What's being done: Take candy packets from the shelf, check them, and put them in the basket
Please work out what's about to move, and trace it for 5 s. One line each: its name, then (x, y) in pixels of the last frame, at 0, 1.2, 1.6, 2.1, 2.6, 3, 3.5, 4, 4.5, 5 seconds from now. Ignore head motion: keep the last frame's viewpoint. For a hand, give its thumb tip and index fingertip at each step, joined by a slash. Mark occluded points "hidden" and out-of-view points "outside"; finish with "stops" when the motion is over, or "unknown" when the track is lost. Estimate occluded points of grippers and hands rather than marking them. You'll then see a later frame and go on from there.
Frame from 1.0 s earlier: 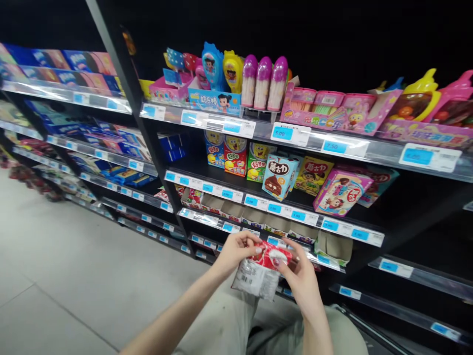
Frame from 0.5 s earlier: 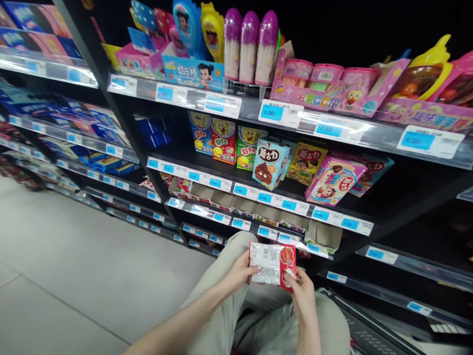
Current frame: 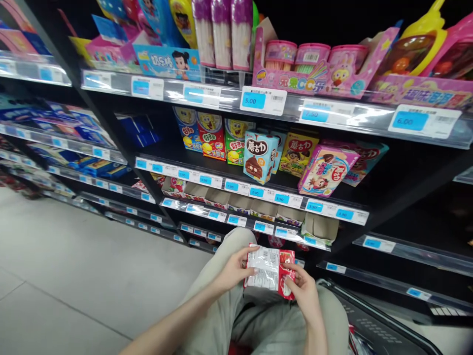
red and white candy packet: (270, 271) (273, 270) (269, 277) (233, 272) (239, 273) (239, 271) (240, 272) (240, 273) (241, 273) (239, 265)
left hand: (259, 273)/(260, 248) (260, 269)/(268, 260) (253, 273)/(256, 270) (217, 273)/(214, 277) (230, 278)/(239, 271) (222, 273)/(227, 271) (227, 262)/(225, 266) (223, 260)/(220, 266) (228, 263)/(230, 261) (221, 252)/(221, 255)
right hand: (283, 277)/(284, 267) (292, 264)/(290, 271) (285, 266)/(287, 276) (243, 269)/(241, 269) (251, 263)/(249, 268) (251, 262)/(251, 269) (253, 263)/(253, 271) (255, 270)/(255, 273) (255, 266)/(262, 259) (262, 271)/(264, 250)

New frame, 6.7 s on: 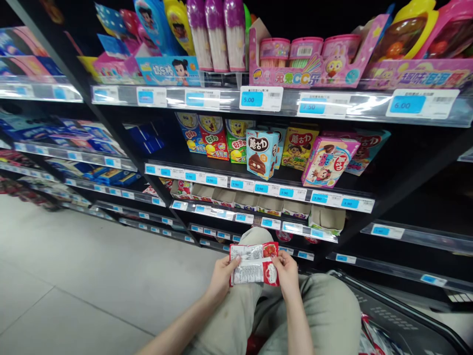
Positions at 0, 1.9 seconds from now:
red and white candy packet: (254, 264) (275, 340)
left hand: (241, 258)/(245, 255) (243, 354)/(262, 342)
right hand: (272, 255)/(274, 259) outside/(274, 312)

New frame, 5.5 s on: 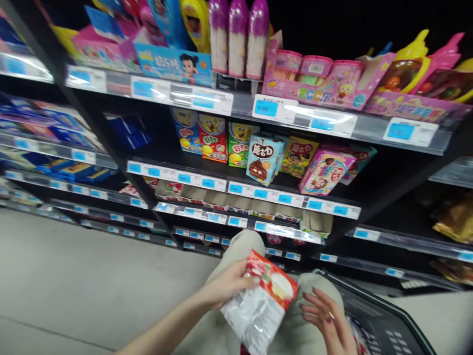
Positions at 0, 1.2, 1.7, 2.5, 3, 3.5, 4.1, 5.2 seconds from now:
red-orange and white candy packet: (259, 301) (313, 307) (317, 332) (321, 338) (320, 344) (320, 339) (317, 335) (324, 350)
left hand: (261, 283)/(267, 275) (300, 299)/(302, 278) (305, 314)/(309, 314) (302, 312)/(302, 320) (309, 323)/(308, 323) (309, 314)/(306, 320) (309, 310)/(299, 313) (310, 326)/(306, 334)
right hand: (330, 315)/(317, 295) (325, 325)/(330, 309) (338, 352)/(336, 348) (343, 348)/outside (335, 351)/outside (336, 339)/outside (337, 345)/(335, 352) (341, 352)/(342, 346)

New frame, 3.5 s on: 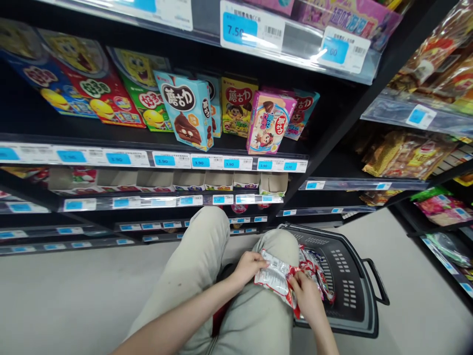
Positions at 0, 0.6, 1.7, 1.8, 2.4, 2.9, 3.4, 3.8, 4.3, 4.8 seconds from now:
left hand: (269, 263)/(266, 269) (266, 262)/(258, 266) (266, 275)/(263, 282) (266, 277)/(265, 281) (269, 277)/(272, 269) (268, 272)/(270, 272) (268, 271)/(272, 268) (267, 270)/(272, 267) (269, 273)/(273, 270) (270, 279)/(274, 281)
right hand: (290, 274)/(295, 286) (289, 280)/(289, 285) (292, 284)/(294, 278) (293, 282)/(294, 275) (290, 280)/(288, 277) (301, 297)/(302, 276) (303, 295)/(302, 282) (302, 291)/(301, 284) (304, 285)/(302, 287) (298, 282)/(300, 296)

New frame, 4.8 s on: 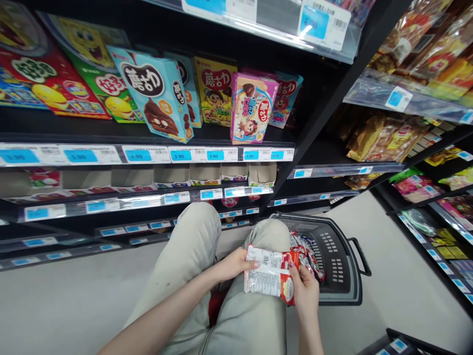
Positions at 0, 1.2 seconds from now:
red-orange and white candy packet: (271, 273) (234, 256)
left hand: (262, 267)/(266, 268) (230, 227)/(254, 233)
right hand: (289, 266)/(292, 278) (238, 300)/(234, 283)

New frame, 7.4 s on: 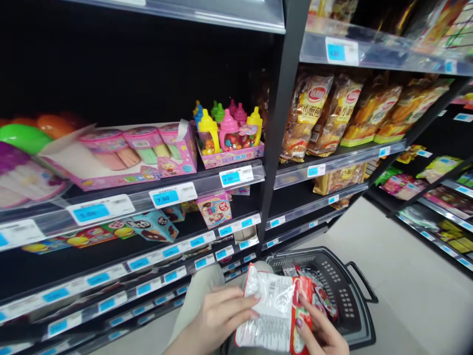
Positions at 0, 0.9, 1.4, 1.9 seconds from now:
red and silver-white candy packet: (273, 312) (265, 331) (262, 327) (266, 327)
left hand: (255, 313)/(259, 300) (253, 326)/(251, 332) (250, 324)/(250, 324) (252, 311)/(251, 317)
right hand: (300, 321)/(298, 301) (277, 331)/(276, 326) (273, 332)/(267, 327) (274, 321)/(270, 326)

